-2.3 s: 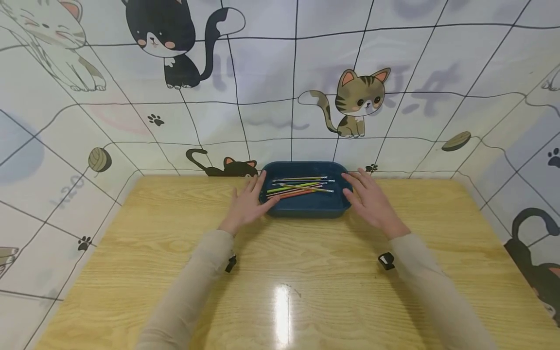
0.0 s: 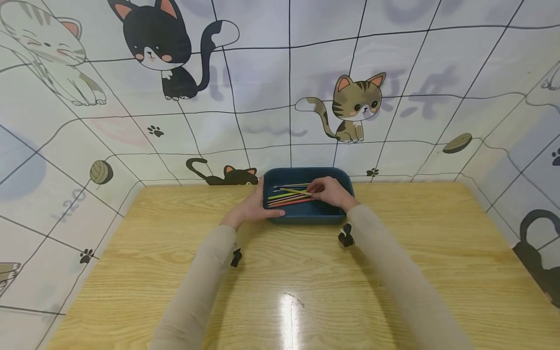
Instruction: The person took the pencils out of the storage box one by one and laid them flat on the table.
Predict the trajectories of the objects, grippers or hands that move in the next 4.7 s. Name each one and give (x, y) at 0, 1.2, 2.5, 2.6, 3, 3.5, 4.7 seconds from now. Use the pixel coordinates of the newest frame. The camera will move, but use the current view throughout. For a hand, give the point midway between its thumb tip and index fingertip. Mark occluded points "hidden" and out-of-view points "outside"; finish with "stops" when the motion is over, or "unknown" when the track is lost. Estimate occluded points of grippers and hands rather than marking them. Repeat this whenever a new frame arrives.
yellow striped pencil: (305, 193) (315, 190) (320, 225) (318, 228) (313, 237) (308, 243) (309, 245)
right hand: (313, 193) (325, 191) (334, 226) (332, 230) (325, 237) (319, 243) (318, 244)

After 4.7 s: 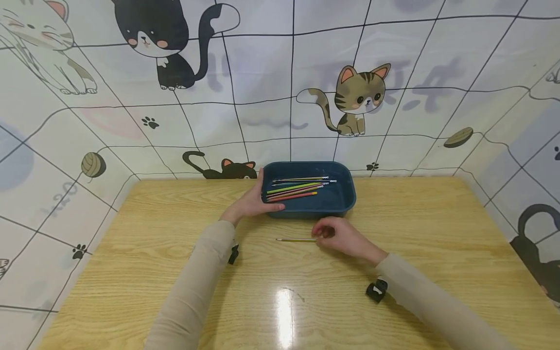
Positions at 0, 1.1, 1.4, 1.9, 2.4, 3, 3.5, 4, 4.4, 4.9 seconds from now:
right hand: (318, 239) (324, 212) (323, 202) (322, 191) (318, 183) (316, 182) (316, 186) (317, 188) (313, 187) (314, 183)

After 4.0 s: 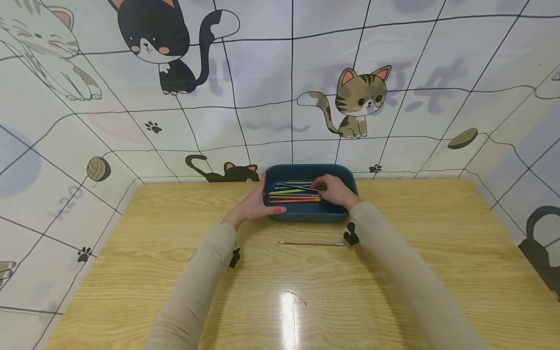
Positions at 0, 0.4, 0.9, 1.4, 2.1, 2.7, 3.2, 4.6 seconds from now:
dark blue pencil: (306, 189) (307, 188) (307, 184) (309, 188) (315, 213) (317, 244) (318, 255) (317, 249)
right hand: (319, 190) (315, 189) (316, 185) (323, 189) (331, 214) (332, 243) (332, 252) (338, 251)

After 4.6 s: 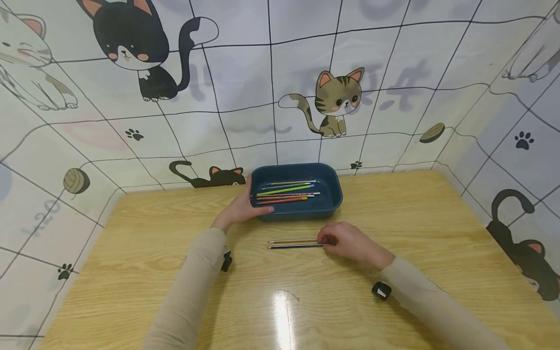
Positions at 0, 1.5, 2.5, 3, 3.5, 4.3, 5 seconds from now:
right hand: (325, 246) (300, 208) (295, 194) (297, 196) (295, 202) (295, 197) (299, 192)

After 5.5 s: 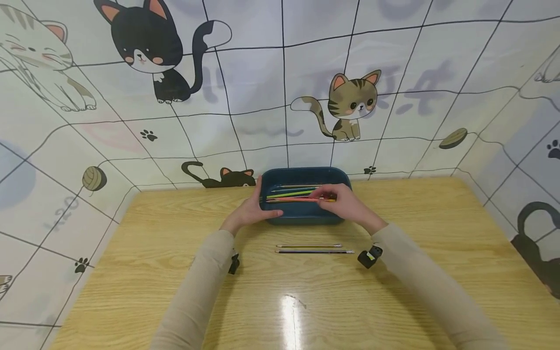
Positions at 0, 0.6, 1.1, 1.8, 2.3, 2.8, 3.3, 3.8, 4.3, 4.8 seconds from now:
red pencil with yellow cap: (307, 199) (317, 217) (321, 233) (316, 256) (314, 255) stops
right hand: (318, 201) (330, 219) (332, 234) (328, 256) (328, 254) (333, 257) (332, 257) (332, 257) (330, 255) (325, 243)

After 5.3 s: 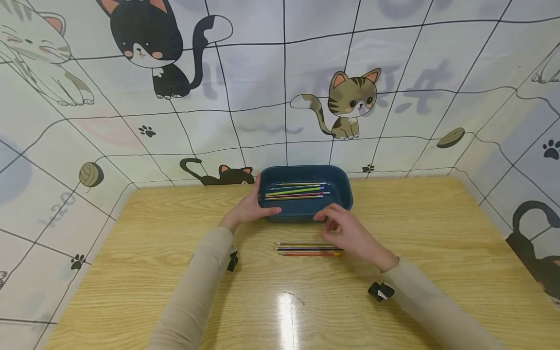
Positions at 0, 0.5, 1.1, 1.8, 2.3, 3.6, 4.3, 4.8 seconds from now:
right hand: (321, 228) (321, 210) (319, 192) (312, 193) (313, 197) (312, 195) (311, 193) (319, 198)

